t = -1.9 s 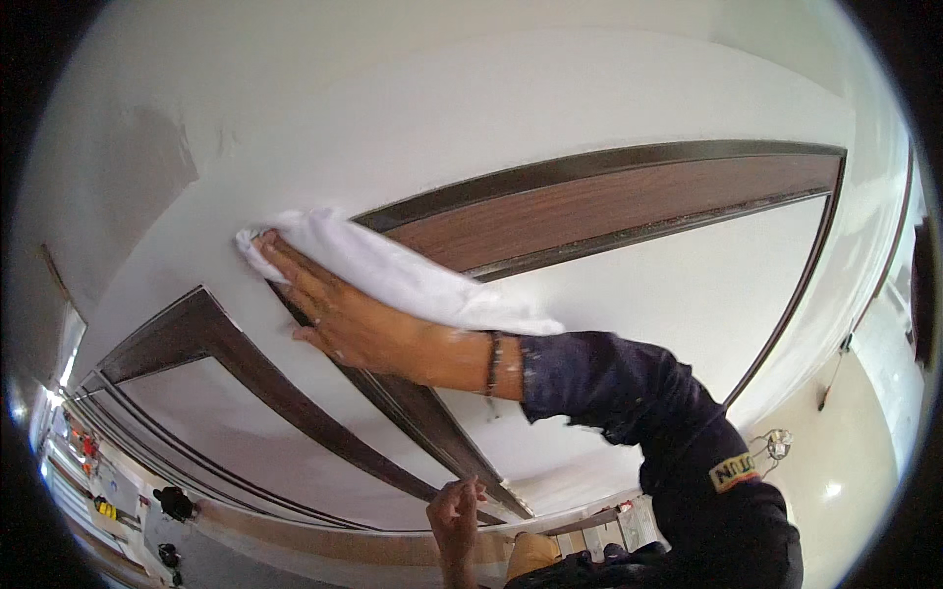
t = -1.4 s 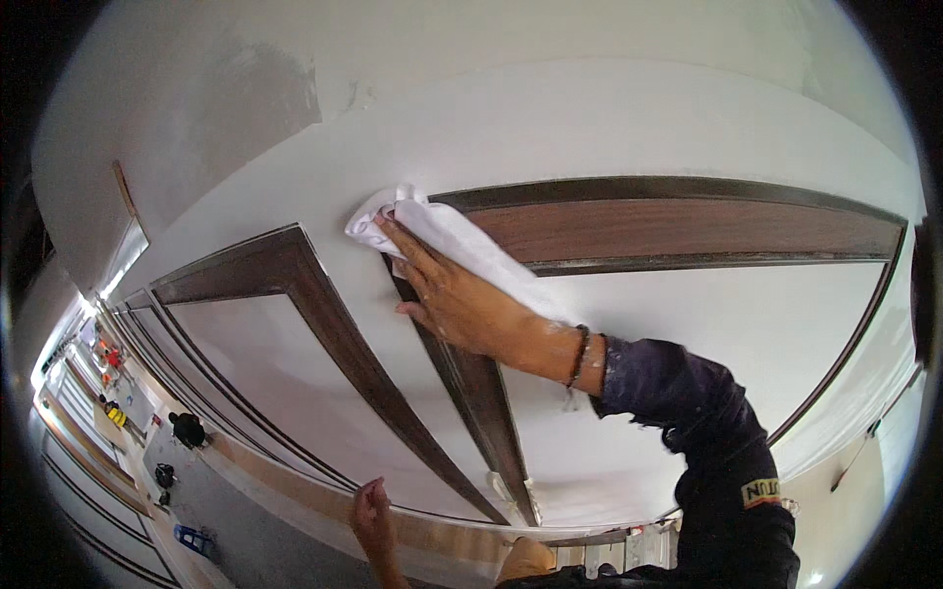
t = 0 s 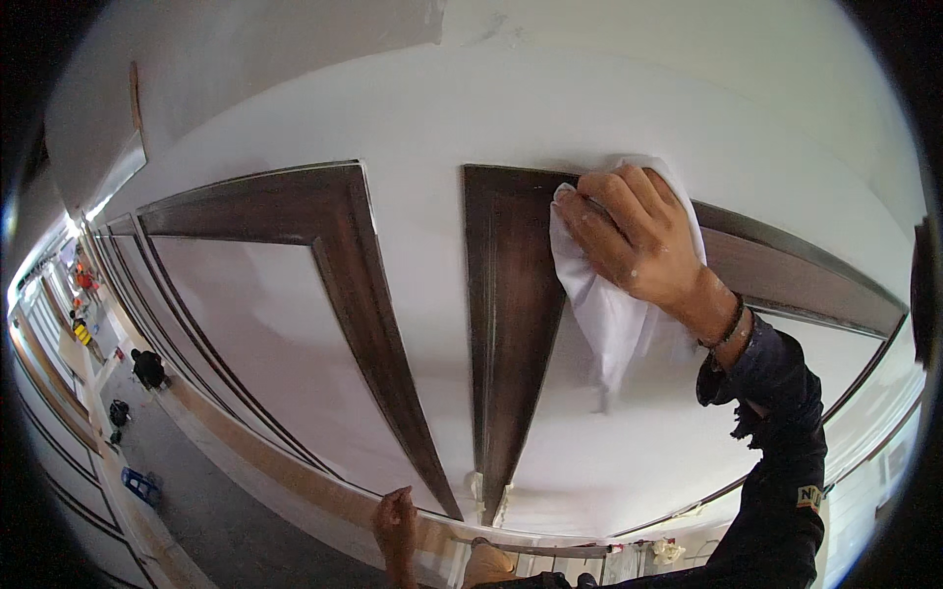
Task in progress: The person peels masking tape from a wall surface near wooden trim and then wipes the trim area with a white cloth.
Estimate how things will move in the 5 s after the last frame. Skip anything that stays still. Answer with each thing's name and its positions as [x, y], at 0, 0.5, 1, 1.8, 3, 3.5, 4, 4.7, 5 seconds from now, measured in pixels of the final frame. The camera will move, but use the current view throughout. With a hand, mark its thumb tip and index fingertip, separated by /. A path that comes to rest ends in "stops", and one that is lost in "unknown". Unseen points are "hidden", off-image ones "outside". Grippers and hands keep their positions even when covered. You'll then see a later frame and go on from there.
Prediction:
white cloth: [611, 302] [582, 304] [588, 322] [674, 327] [619, 416] [710, 345] [542, 389] [810, 358] [736, 301]
left hand: [409, 494]/[410, 489] [375, 492]/[380, 490] [382, 496]/[388, 494] [348, 525]/[344, 517] [621, 508]/[624, 473] [371, 537]/[363, 525] [528, 502]/[532, 481] [381, 531]/[373, 513] [493, 490]/[495, 479]
right hand: [584, 229]/[569, 192] [543, 228]/[522, 189] [566, 261]/[544, 226] [723, 309]/[716, 275] [572, 318]/[575, 279] [714, 332]/[724, 294] [565, 311]/[567, 273] [820, 335]/[829, 315] [726, 334]/[738, 295]

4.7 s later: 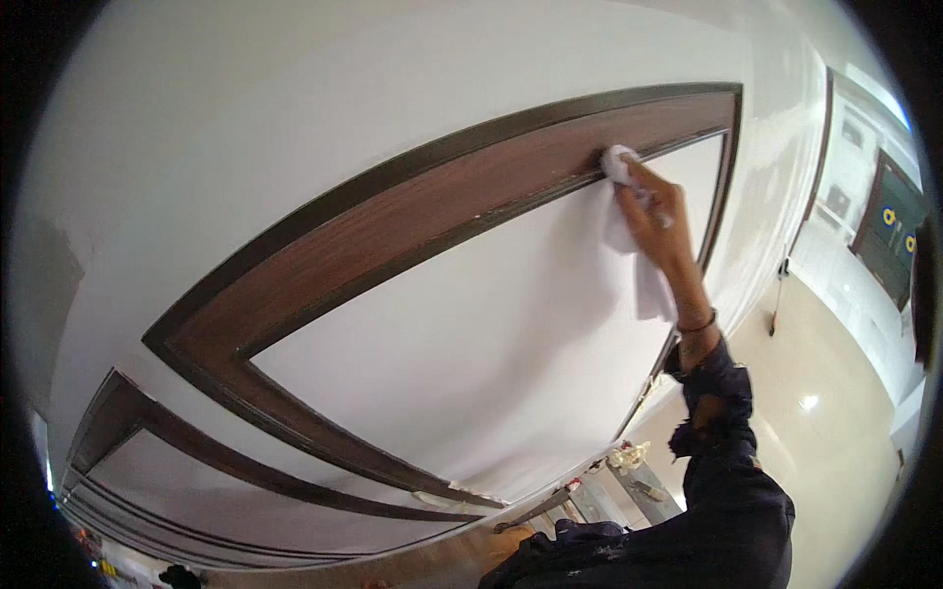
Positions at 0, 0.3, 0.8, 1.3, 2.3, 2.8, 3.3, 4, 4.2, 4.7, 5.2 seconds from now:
white cloth: [623, 221] [438, 249] [678, 191] [660, 239] [574, 258] [726, 161] [267, 420] [412, 346] [418, 290] [612, 224] [748, 213]
left hand: [381, 584]/[368, 574] [413, 509]/[411, 498] [423, 543]/[419, 534] [416, 507]/[408, 494] [427, 498]/[420, 488] [427, 482]/[424, 474] [417, 426]/[390, 396] [372, 319]/[379, 292] [383, 290]/[381, 256] [275, 402]/[259, 374] [261, 426]/[243, 399]
right hand: [618, 190]/[622, 161] [447, 290]/[438, 241] [680, 167]/[682, 147] [659, 178]/[654, 165] [562, 211]/[542, 194] [735, 156]/[737, 129] [269, 386]/[238, 374] [417, 320]/[398, 275] [438, 310]/[431, 259] [627, 190]/[607, 161] [756, 159]/[753, 139]

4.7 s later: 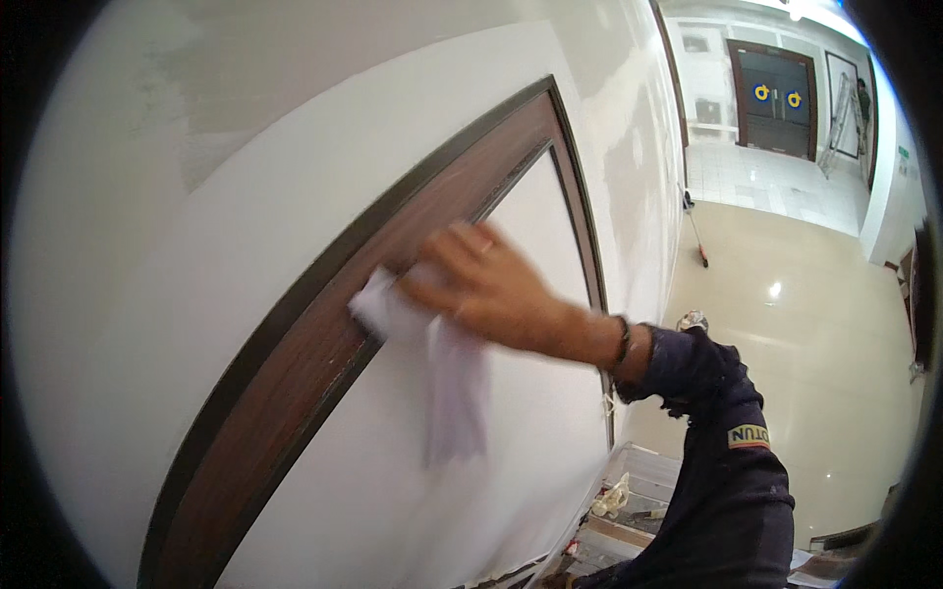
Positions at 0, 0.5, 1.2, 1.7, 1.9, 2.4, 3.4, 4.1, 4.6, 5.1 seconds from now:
white cloth: [439, 346] [618, 205] [615, 226] [611, 255] [567, 307] [267, 478] [498, 574] [541, 181] [322, 467] outside
left hand: outside outside outside outside outside outside outside/[466, 576] outside outside outside
right hand: [443, 293]/[399, 281] [601, 142]/[589, 123] [583, 129]/[576, 115] [544, 164]/[535, 152] [489, 232]/[481, 215] [267, 520]/[253, 497] [496, 548]/[479, 538] [542, 186]/[544, 173] [323, 480]/[319, 459] outside

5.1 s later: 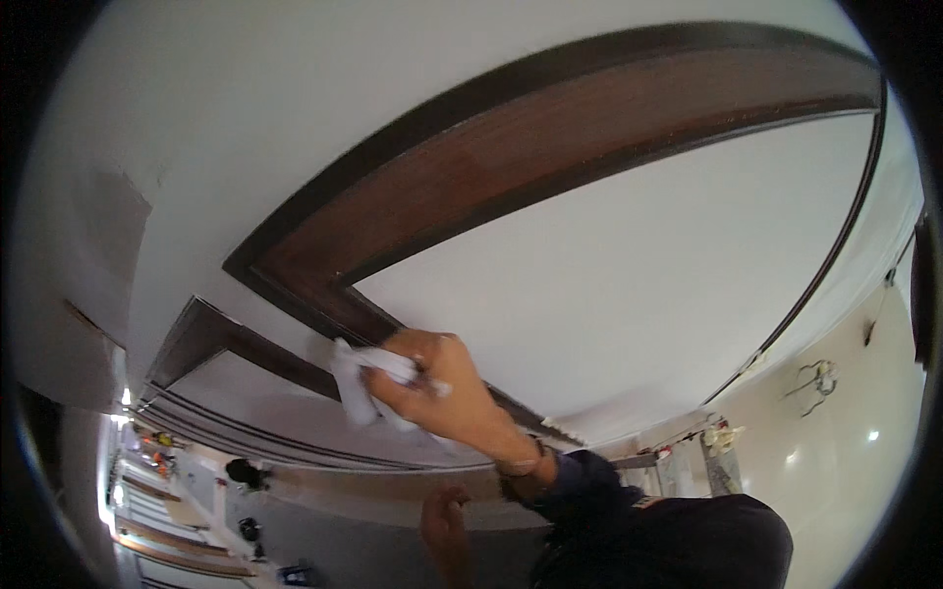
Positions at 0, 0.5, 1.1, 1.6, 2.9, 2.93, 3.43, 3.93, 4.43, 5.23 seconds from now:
white cloth: [365, 380] [662, 344] [577, 370] [384, 357] [500, 408] [508, 411] [480, 404] [530, 429] [544, 421] [539, 422]
left hand: [463, 500]/[455, 488] [479, 456]/[472, 439] [517, 451]/[483, 419] [393, 409]/[355, 380] [505, 421]/[499, 411] [510, 423]/[504, 413] [483, 418]/[475, 410] [529, 440]/[523, 432] [544, 432]/[542, 425] [508, 488]/[511, 485]
right hand: [383, 367]/[388, 361] [672, 311]/[660, 317] [587, 366]/[567, 353] [397, 387]/[398, 313] [505, 428]/[507, 408] [509, 432]/[511, 412] [483, 429]/[484, 400] [529, 444]/[533, 425] [542, 433]/[545, 418] [535, 430]/[539, 422]

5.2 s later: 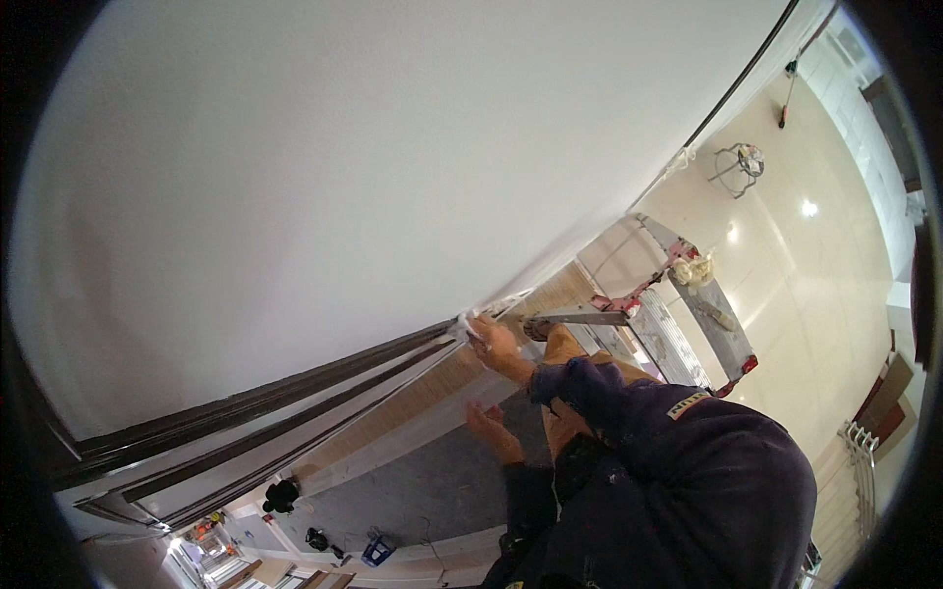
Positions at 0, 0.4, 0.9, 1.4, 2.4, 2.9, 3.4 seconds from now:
white cloth: [466, 325] [473, 322] [457, 331] [473, 316] [492, 342] hidden [754, 33]
left hand: [473, 408]/[474, 400] [508, 449]/[510, 445] [508, 445]/[509, 442] [506, 446]/[507, 443] [511, 416]/[510, 358] [498, 355]/[483, 316] [558, 309]/[556, 289]
right hand: [466, 336]/[466, 325] [471, 329]/[476, 318] [467, 340]/[463, 332] [469, 322]/[475, 318] [506, 383]/[491, 332] unknown

